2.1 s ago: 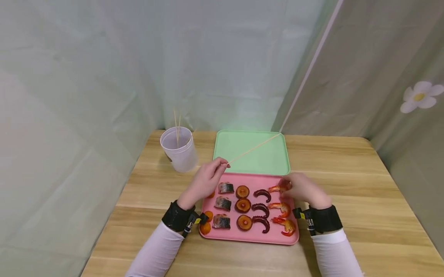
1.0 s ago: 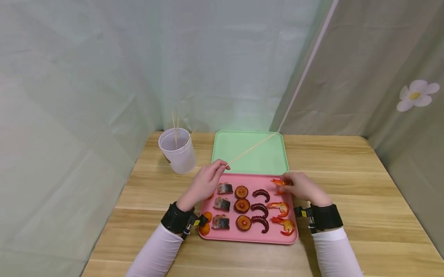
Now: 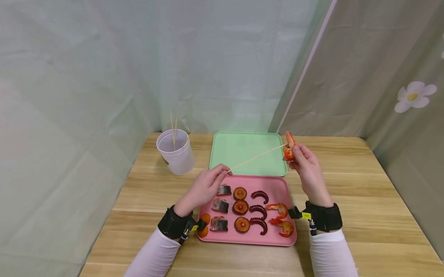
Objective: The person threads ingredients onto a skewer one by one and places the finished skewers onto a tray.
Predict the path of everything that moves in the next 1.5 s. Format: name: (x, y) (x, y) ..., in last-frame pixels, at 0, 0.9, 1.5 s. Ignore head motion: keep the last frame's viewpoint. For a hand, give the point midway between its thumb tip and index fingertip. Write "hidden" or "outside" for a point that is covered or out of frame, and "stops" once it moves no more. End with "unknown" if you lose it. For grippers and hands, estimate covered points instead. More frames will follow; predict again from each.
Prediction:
orange shrimp: (289, 148) (286, 153) (283, 158)
right hand: (284, 147) (280, 152) (273, 163)

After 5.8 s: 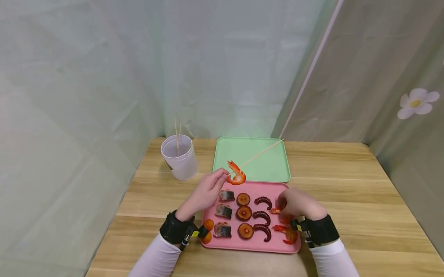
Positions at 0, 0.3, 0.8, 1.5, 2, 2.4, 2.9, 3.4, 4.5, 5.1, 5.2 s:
wooden skewer: (255, 157) (254, 157) (257, 160) (263, 166) (265, 171) (266, 172) (266, 172) (265, 172) (268, 176) (273, 177) (273, 177)
orange shrimp: (238, 175) (238, 175) (240, 177) (243, 182) (245, 185) (246, 186) (246, 186) (245, 185) (248, 188) (250, 192) (250, 191)
orange shrimp: (280, 212) (281, 211) (284, 188) (301, 160) (299, 161) (299, 162) (296, 163) (296, 162) (272, 175) (269, 177) (269, 177)
left hand: (221, 179) (221, 179) (223, 181) (227, 186) (231, 188) (232, 188) (231, 188) (231, 188) (235, 188) stops
right hand: (273, 214) (273, 213) (269, 188) (296, 156) (294, 158) (294, 158) (290, 159) (287, 161) (261, 186) (256, 186) (255, 184)

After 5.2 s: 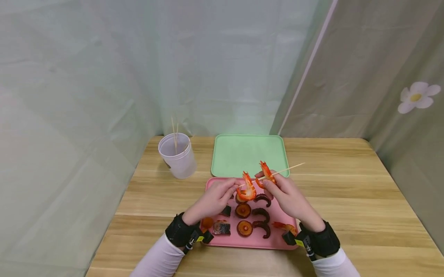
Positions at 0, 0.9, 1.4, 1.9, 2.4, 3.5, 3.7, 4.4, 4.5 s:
wooden skewer: (271, 175) (271, 175) (269, 173) (263, 167) (261, 165) stops
orange shrimp: (248, 189) (248, 187) (246, 186) (242, 181) stops
orange shrimp: (267, 175) (266, 174) (265, 176) (260, 170) (258, 167) stops
left hand: (235, 188) (235, 186) (234, 186) (226, 183) stops
right hand: (253, 182) (252, 179) (253, 185) (257, 197) (270, 216) (278, 230) stops

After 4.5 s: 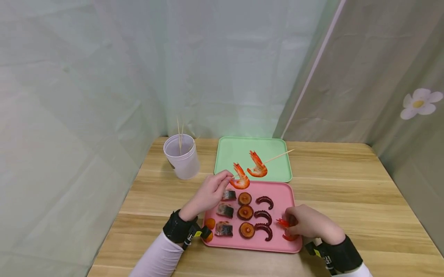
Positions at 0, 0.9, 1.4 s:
red-orange shrimp: (287, 228) (289, 214) (287, 194)
right hand: (278, 230) (277, 215) (277, 196)

